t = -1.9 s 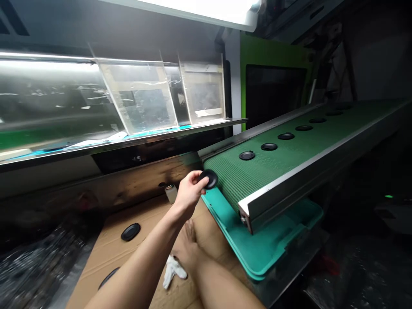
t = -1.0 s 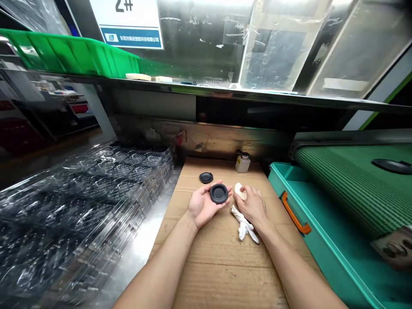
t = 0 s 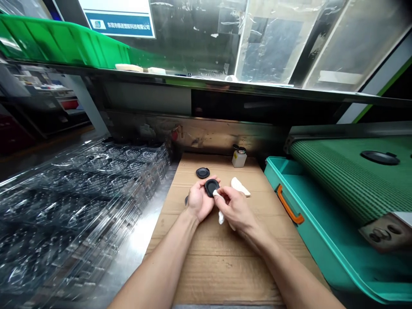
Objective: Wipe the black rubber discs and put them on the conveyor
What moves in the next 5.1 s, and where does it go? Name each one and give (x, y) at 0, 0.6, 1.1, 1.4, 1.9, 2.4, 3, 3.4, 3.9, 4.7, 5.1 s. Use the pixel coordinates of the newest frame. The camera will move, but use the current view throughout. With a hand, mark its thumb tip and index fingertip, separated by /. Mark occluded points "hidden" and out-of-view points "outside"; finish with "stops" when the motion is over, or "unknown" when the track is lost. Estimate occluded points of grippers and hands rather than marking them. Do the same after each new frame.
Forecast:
white cloth: (221, 213) (214, 221) (221, 213) (215, 221) (216, 212) (214, 218) (218, 214) (229, 228) (245, 199) (254, 233) (254, 233)
cream half-round sponge: (240, 186) (240, 186) (240, 186) (240, 186) (240, 186) (240, 186) (240, 186) (240, 186) (236, 184) (229, 180) (211, 194)
right hand: (219, 196)/(218, 198) (215, 201)/(213, 204) (219, 196)/(217, 198) (217, 198)/(215, 202) (218, 197)/(215, 200) (215, 200)/(213, 202) (217, 196)/(213, 197) (215, 202)/(212, 205) (236, 181)/(232, 184) (226, 191)/(226, 180) (213, 196)/(210, 189)

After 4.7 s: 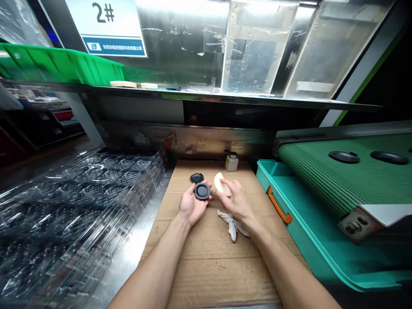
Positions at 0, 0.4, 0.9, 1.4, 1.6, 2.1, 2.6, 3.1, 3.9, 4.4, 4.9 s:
black rubber disc: (202, 191) (206, 193) (203, 191) (202, 192) (207, 192) (209, 192) (206, 193) (210, 195) (202, 198) (207, 194) (210, 190)
cream half-round sponge: (221, 185) (204, 199) (213, 194) (206, 191) (211, 187) (223, 182) (211, 202) (220, 208) (206, 195) (232, 183) (231, 189)
left hand: (197, 183)/(206, 180) (201, 184)/(210, 183) (198, 182)/(207, 180) (204, 186)/(212, 182) (203, 185)/(211, 182) (201, 185)/(212, 184) (202, 185)/(212, 184) (204, 185)/(214, 185) (205, 187)/(215, 185) (201, 186)/(210, 184) (211, 189)/(209, 179)
right hand: (219, 195)/(218, 184) (207, 200)/(203, 194) (210, 204)/(213, 188) (210, 196)/(208, 187) (210, 197)/(209, 190) (224, 184)/(225, 177) (213, 195)/(211, 193) (219, 205)/(215, 203) (211, 190)/(214, 180) (233, 180)/(234, 176) (231, 187)/(234, 189)

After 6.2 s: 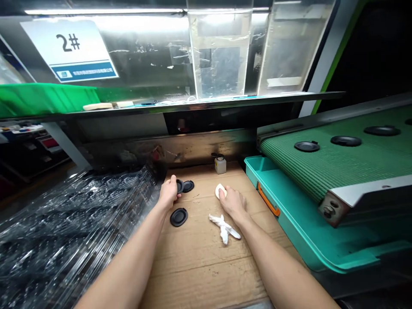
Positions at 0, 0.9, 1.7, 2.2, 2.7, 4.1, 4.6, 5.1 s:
black rubber disc: (178, 186) (192, 183) (184, 186) stops
black rubber disc: (307, 146) (307, 146) (318, 142) (224, 181) (190, 200) (189, 203) (189, 208) (192, 204)
cream half-round sponge: (220, 191) (220, 190) (221, 192) (221, 193) (198, 199) (196, 198) (195, 203) (204, 193)
left hand: (176, 177)/(179, 185) (200, 186)/(194, 181) (316, 137)/(300, 133) (226, 175)/(222, 171) (187, 194)/(197, 188) (188, 195)/(198, 191) (192, 195)/(201, 193) (187, 194)/(195, 193)

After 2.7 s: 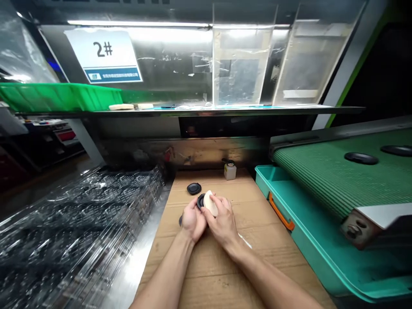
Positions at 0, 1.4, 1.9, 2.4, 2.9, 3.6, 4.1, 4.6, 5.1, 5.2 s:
black rubber disc: (202, 203) (202, 206) (201, 210) (204, 206) (204, 207) (207, 210) (209, 210) (207, 208) (206, 205) (206, 204)
cream half-round sponge: (210, 203) (208, 201) (206, 206) (216, 197) (211, 209) (214, 211) (217, 211) (211, 203) (226, 195) (224, 196)
left hand: (199, 196)/(209, 192) (200, 198)/(210, 194) (204, 198)/(213, 197) (198, 197)/(207, 196) (201, 197)/(209, 195) (204, 198)/(211, 200) (205, 199)/(213, 200) (203, 199)/(211, 198) stops
right hand: (207, 207)/(211, 194) (207, 209)/(206, 198) (209, 208)/(207, 197) (214, 201)/(217, 188) (210, 205)/(208, 202) (217, 208)/(212, 205) (217, 209)/(212, 206) (211, 205)/(211, 202) (227, 192)/(228, 188) (225, 194)/(225, 189)

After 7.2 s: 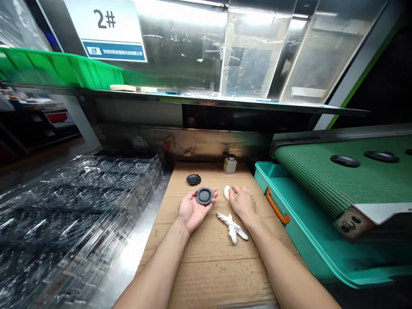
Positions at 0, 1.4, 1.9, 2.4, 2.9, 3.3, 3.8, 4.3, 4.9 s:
black rubber disc: (204, 196) (210, 196) (199, 193) (206, 196) (208, 198) (207, 198) (208, 195) (205, 193) (191, 192)
white cloth: (232, 227) (232, 227) (218, 207) (210, 194) (212, 188) (212, 192) (214, 193) (206, 197) (234, 201)
left hand: (198, 191)/(207, 186) (218, 197)/(202, 178) (194, 187)/(201, 183) (201, 188)/(209, 186) (206, 190)/(212, 187) (205, 190)/(212, 188) (204, 189)/(211, 186) (200, 189)/(209, 185) (194, 184)/(194, 185)
right hand: (231, 190)/(232, 190) (232, 190)/(233, 191) (214, 197)/(212, 197) (210, 200)/(207, 198) (212, 195)/(210, 198) (212, 197)/(210, 199) (215, 196)/(214, 199) (210, 202)/(208, 203) (232, 198)/(231, 203)

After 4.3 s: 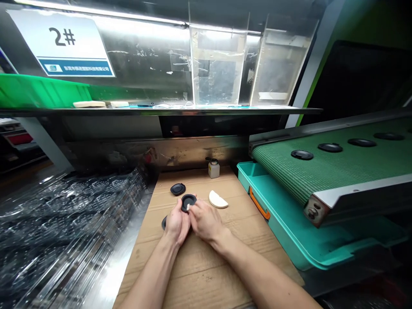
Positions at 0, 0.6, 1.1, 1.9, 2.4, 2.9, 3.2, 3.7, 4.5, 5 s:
black rubber disc: (189, 203) (172, 205) (170, 221) (167, 221) (164, 222) (160, 224) stops
black rubber disc: (302, 154) (302, 154) (302, 154) (302, 154) (302, 154) (245, 171) (189, 205) (183, 206) stops
white cloth: (189, 207) (219, 207) (221, 228) stops
cream half-round sponge: (218, 200) (216, 199) (215, 198) (215, 197) (217, 198) (219, 200) (211, 200) (193, 202) (188, 202) (185, 207)
left hand: (182, 200)/(191, 194) (173, 197)/(174, 197) (179, 221)/(175, 215) (177, 226)/(172, 209) (297, 148)/(279, 149) (248, 170)/(245, 162) (191, 202)/(192, 198) (179, 198)/(187, 196) (181, 199)/(191, 195) (180, 199)/(191, 196)
right hand: (193, 212)/(191, 213) (215, 204)/(215, 209) (218, 193)/(219, 194) (211, 201)/(215, 195) unknown

